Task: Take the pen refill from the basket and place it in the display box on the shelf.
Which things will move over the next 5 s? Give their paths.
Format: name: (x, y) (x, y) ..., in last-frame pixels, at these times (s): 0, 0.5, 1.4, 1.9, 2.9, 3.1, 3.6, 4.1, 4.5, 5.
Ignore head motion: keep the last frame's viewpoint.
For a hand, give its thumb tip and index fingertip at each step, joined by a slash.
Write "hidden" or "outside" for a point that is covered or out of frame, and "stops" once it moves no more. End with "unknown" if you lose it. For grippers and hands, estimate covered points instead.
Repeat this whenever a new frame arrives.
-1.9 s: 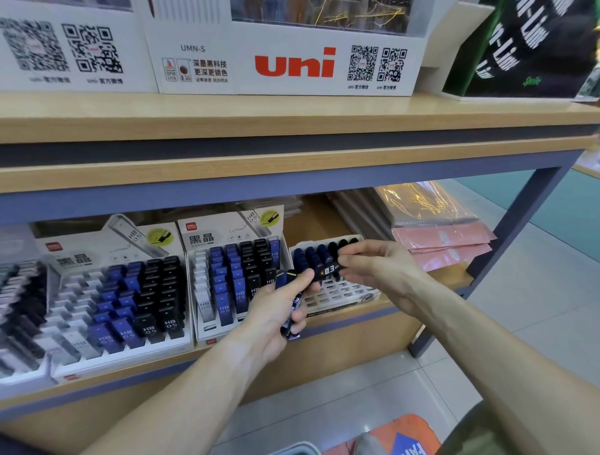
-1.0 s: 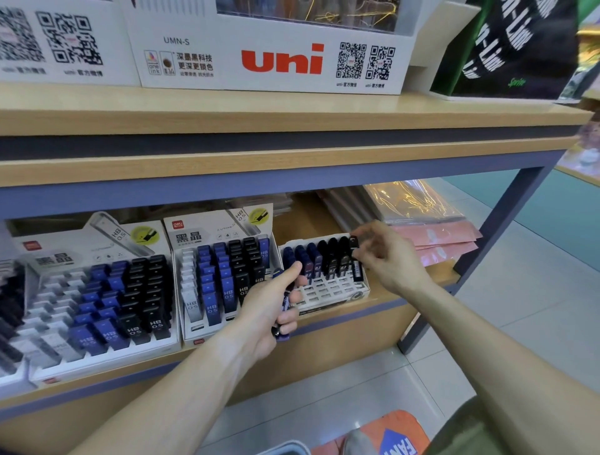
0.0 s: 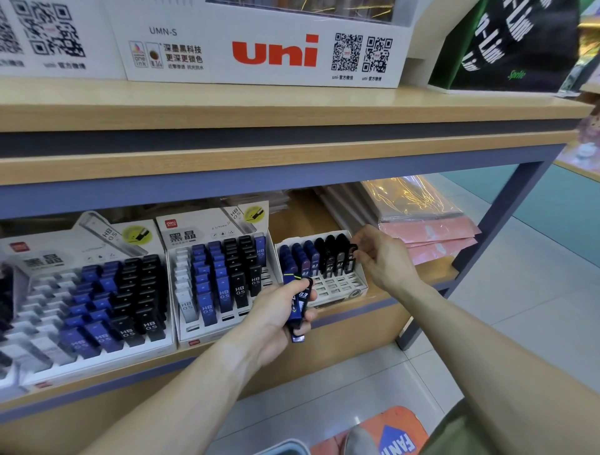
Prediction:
black pen refill case: hidden hidden (306, 294) (334, 269) stops
left hand: (310, 285)/(311, 288) (311, 287)/(313, 294) (305, 284)/(308, 289) (304, 289)/(310, 297) (298, 295)/(315, 298) (300, 293)/(317, 296) (302, 297)/(318, 298) stops
right hand: (361, 254)/(353, 245) (363, 256)/(356, 247) (315, 281)/(313, 270) (340, 251)/(354, 248) (328, 263)/(339, 262) (331, 262)/(339, 262) (334, 260)/(341, 258) (332, 256)/(340, 264) (328, 262)/(342, 260) (327, 262)/(339, 264)

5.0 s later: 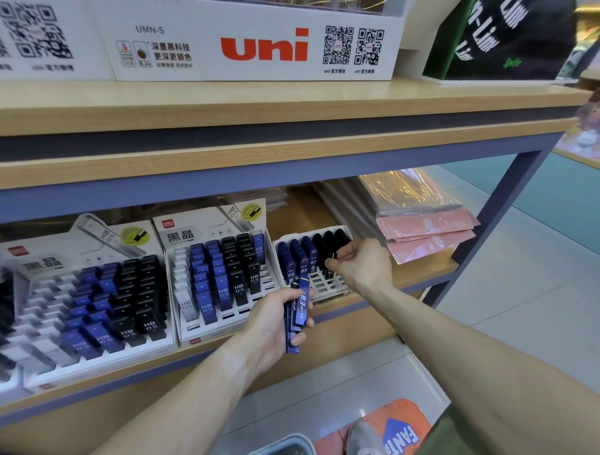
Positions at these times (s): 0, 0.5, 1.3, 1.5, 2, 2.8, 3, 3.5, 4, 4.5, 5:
bunch of blue and black refill cases: (296, 313) (294, 315) (291, 315) (289, 315) (292, 315) (293, 315) (293, 314) (292, 313) (291, 303) (293, 296) (293, 286)
black pen refill case: (331, 265) (332, 265) (328, 266) (328, 265) (331, 264) (330, 264) (329, 263) (333, 258) (326, 276) (318, 267) (318, 268)
left hand: (302, 296)/(319, 298) (301, 296)/(317, 299) (297, 298)/(314, 300) (297, 298)/(313, 300) (300, 298)/(315, 300) (301, 298)/(316, 300) (300, 298)/(315, 300) (299, 297)/(313, 299) (318, 291)/(309, 294) (321, 289)/(310, 290) (320, 279)/(310, 280)
right hand: (325, 258)/(337, 259) (326, 256)/(337, 257) (326, 260)/(335, 258) (324, 257)/(337, 255) (329, 247)/(336, 259) (327, 248)/(336, 259) (324, 250)/(333, 257) (332, 241)/(344, 249) (336, 258)/(327, 248) (327, 254)/(326, 243) (318, 251)/(332, 242)

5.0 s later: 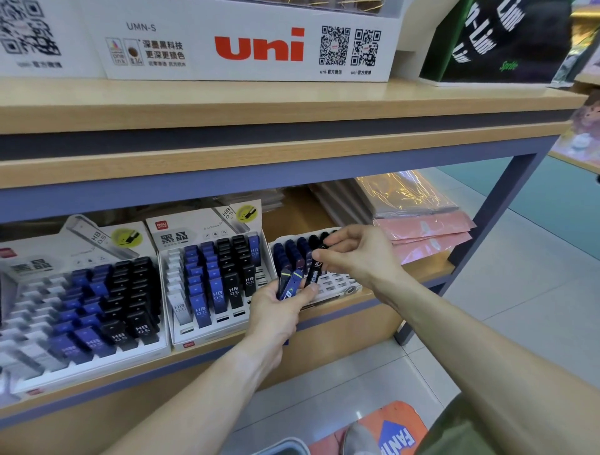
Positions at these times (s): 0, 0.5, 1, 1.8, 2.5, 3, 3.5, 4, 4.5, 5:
bunch of blue and black refill cases: (289, 289) (286, 294) (285, 299) (286, 301) (285, 311) (287, 313) stops
black pen refill case: (314, 270) (329, 265) (328, 267) (327, 268) (326, 268) hidden hidden hidden hidden hidden
blue pen refill case: hidden hidden hidden hidden (292, 299) (299, 295) (305, 293) (316, 262) stops
left hand: (316, 281)/(306, 283) (313, 293)/(305, 285) (312, 306)/(300, 300) (312, 309)/(298, 301) (289, 291)/(301, 294) (295, 288)/(307, 289) (304, 288)/(304, 288) (288, 290)/(307, 291) (288, 294)/(304, 293) (294, 292)/(311, 293)
right hand: (314, 254)/(328, 244) (332, 250)/(345, 245) (329, 253)/(339, 249) (324, 256)/(332, 256) (324, 249)/(332, 252) (307, 281)/(308, 267) (307, 268)/(317, 267) (326, 251)/(323, 245) (317, 259)/(311, 255) (319, 258)/(316, 251)

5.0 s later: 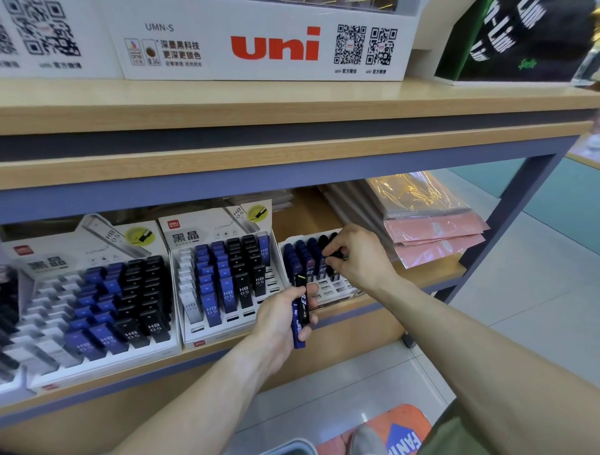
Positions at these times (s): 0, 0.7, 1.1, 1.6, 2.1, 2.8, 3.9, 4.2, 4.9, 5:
black pen refill case: (302, 300) (318, 286) (334, 270) (351, 261) (350, 263) hidden hidden hidden hidden hidden
blue pen refill case: hidden (293, 334) (303, 324) (309, 317) (307, 311) (312, 293) (299, 279) stops
left hand: (304, 293)/(321, 294) (317, 301)/(320, 302) (323, 299)/(326, 295) (311, 295)/(323, 289) (315, 294)/(314, 287) (310, 293)/(313, 286) (296, 313)/(293, 284) (302, 314)/(292, 281) outside outside
right hand: (330, 258)/(326, 252) (328, 285)/(319, 264) (349, 256)/(349, 245) (359, 256)/(351, 251) (355, 260)/(351, 254) (322, 274)/(320, 267) (301, 272)/(295, 266) (303, 269)/(299, 263) outside outside

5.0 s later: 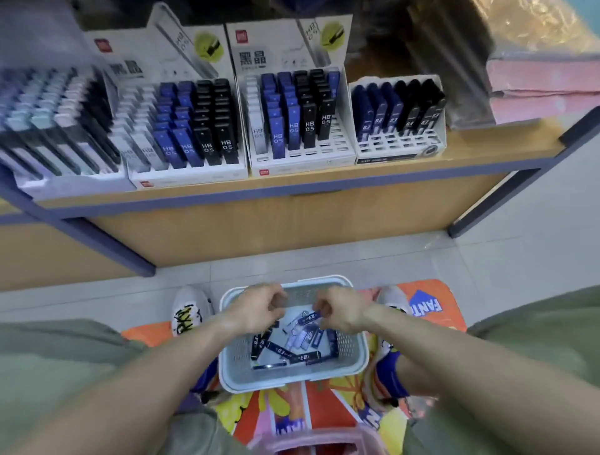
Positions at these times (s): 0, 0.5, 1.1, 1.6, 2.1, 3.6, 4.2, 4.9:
bunch of blue and black refill cases: hidden (302, 323) (309, 334) (307, 333) (308, 332) (320, 119) (333, 115) (344, 128)
blue pen refill case: hidden hidden hidden hidden hidden hidden (351, 108) (401, 96)
left hand: (284, 310)/(288, 298) (289, 335)/(291, 309) (299, 335)/(295, 318) (299, 334)/(297, 327) (303, 330)/(303, 325) (325, 117)/(340, 111) (342, 112)/(351, 102) (359, 125)/(364, 122)
right hand: (321, 323)/(316, 308) (308, 333)/(313, 313) (315, 338)/(317, 334) (309, 338)/(314, 336) (304, 334)/(311, 332) (338, 93)/(333, 82) (347, 89)/(362, 80) (416, 72)/(431, 68)

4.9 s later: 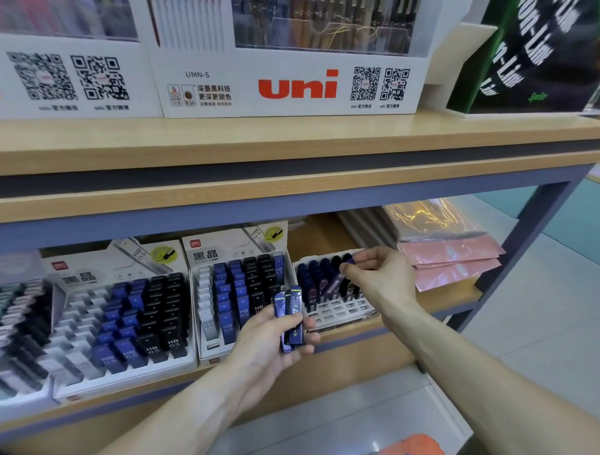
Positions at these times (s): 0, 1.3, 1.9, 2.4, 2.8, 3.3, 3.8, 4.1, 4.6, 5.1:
bunch of blue and black refill cases: (289, 319) (296, 331) (294, 335) (305, 335) (305, 336) (305, 337) (305, 334) hidden hidden hidden
blue pen refill case: (336, 282) (325, 294) hidden hidden hidden hidden hidden hidden hidden hidden
blue pen refill case: hidden (308, 320) (313, 321) (329, 309) (339, 291) (337, 293) (335, 293) hidden hidden hidden
black pen refill case: hidden hidden hidden hidden hidden (310, 334) (312, 331) (311, 334) (322, 330) (380, 279)
blue pen refill case: hidden hidden hidden hidden hidden hidden hidden (294, 336) (300, 335) (323, 323)
left hand: (302, 316)/(307, 310) (314, 326)/(312, 323) (312, 325)/(313, 322) (322, 325)/(324, 322) (307, 333)/(325, 327) (310, 331)/(321, 326) (311, 331)/(322, 325) (316, 334)/(321, 322) (323, 337)/(323, 323) (326, 321)/(337, 315)
right hand: (343, 263)/(354, 261) (323, 284)/(329, 276) (325, 309)/(317, 294) (327, 287)/(341, 280) (342, 276)/(352, 272) (340, 280)/(349, 276) (335, 277)/(338, 275) (308, 320)/(318, 305) (306, 320)/(327, 301) (383, 265)/(396, 267)

